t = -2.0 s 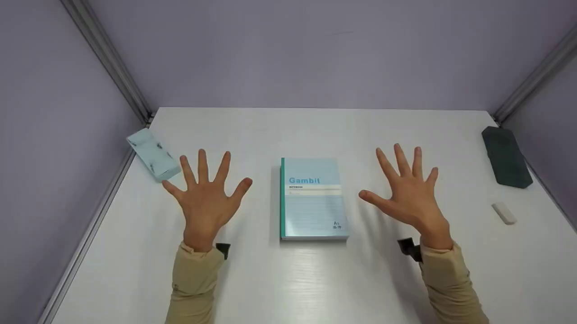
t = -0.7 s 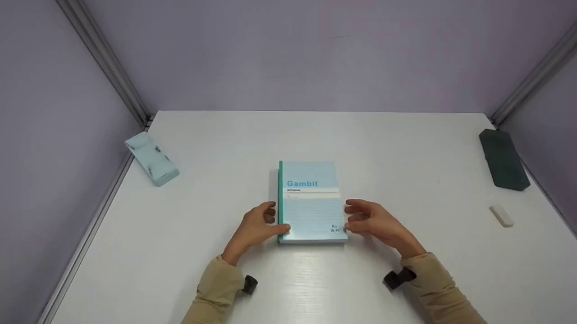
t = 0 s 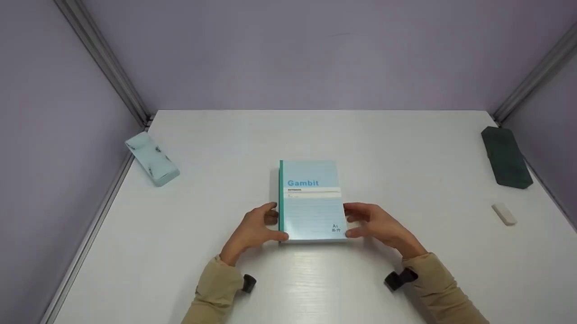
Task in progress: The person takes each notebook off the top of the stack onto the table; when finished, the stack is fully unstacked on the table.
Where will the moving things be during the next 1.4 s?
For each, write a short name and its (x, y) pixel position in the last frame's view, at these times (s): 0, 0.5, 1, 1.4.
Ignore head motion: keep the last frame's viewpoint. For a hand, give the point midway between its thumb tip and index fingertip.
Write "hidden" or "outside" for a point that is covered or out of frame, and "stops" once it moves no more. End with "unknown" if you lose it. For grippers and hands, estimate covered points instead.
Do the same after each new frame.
light blue notebook: (312, 199) (310, 199) (304, 199) (301, 185)
left hand: (283, 218) (280, 221) (273, 219) (271, 199)

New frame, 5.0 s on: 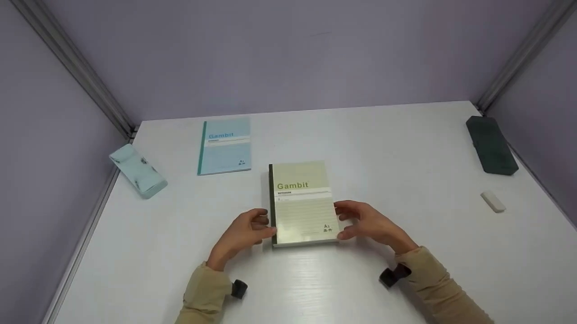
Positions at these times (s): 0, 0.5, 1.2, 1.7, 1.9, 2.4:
olive notebook with dark spine: (303, 202) (302, 201) (299, 200) (297, 197) (297, 189) (291, 143)
left hand: (274, 219) (279, 227) (270, 224) (267, 215) (267, 205) (268, 168)

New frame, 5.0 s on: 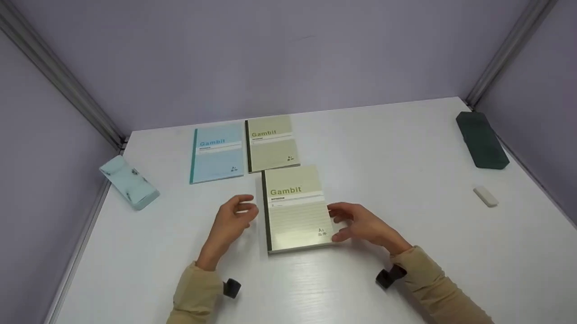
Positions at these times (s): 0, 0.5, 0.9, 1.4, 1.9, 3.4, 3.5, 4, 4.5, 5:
olive notebook with dark spine: (297, 207) (297, 207) (297, 207) (299, 205) (300, 205) (321, 139) (325, 133) (332, 128) (327, 135) (326, 135)

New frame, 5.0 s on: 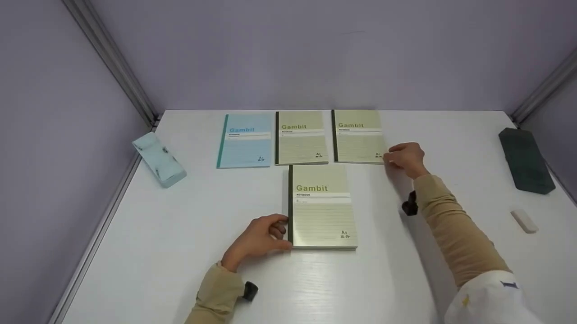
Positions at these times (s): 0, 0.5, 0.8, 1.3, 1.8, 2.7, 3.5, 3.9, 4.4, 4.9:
olive notebook with dark spine: (322, 204) (322, 204) (322, 204) (323, 205) (328, 206) (350, 190) (415, 109) (430, 130) (426, 139) (425, 139)
right hand: (387, 152) (381, 181) (362, 219) (354, 231) (359, 232) (384, 190) (446, 121) (458, 136) (451, 156) (431, 159)

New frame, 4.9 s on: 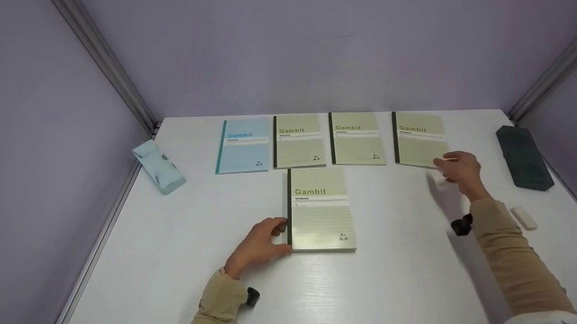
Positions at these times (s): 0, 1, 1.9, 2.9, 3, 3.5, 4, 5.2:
olive notebook with dark spine: (321, 208) (321, 208) (307, 209) (273, 177) (258, 188) (233, 215) stops
left hand: (290, 231) (293, 233) (276, 234) (249, 208) (233, 215) (206, 242) (208, 232) (279, 234)
right hand: (428, 159) (347, 220) (339, 223) stops

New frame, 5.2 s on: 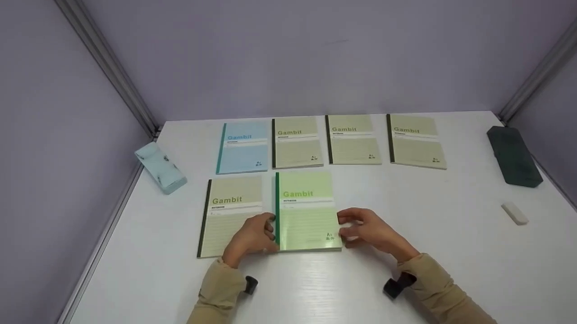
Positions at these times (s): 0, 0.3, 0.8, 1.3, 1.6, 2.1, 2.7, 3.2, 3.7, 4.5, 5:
light green notebook with green spine: (307, 210) (311, 209) (313, 204) (343, 184) (368, 183) (383, 206) stops
light green notebook with green spine: hidden hidden hidden (307, 210) (307, 210) (307, 210) (307, 210) (307, 210) (307, 210) (311, 210) (325, 201)
right hand: (338, 222) (338, 226) (342, 212) (374, 187) (400, 190) (416, 220) (420, 218) (364, 209) (338, 226) (338, 227) (356, 206)

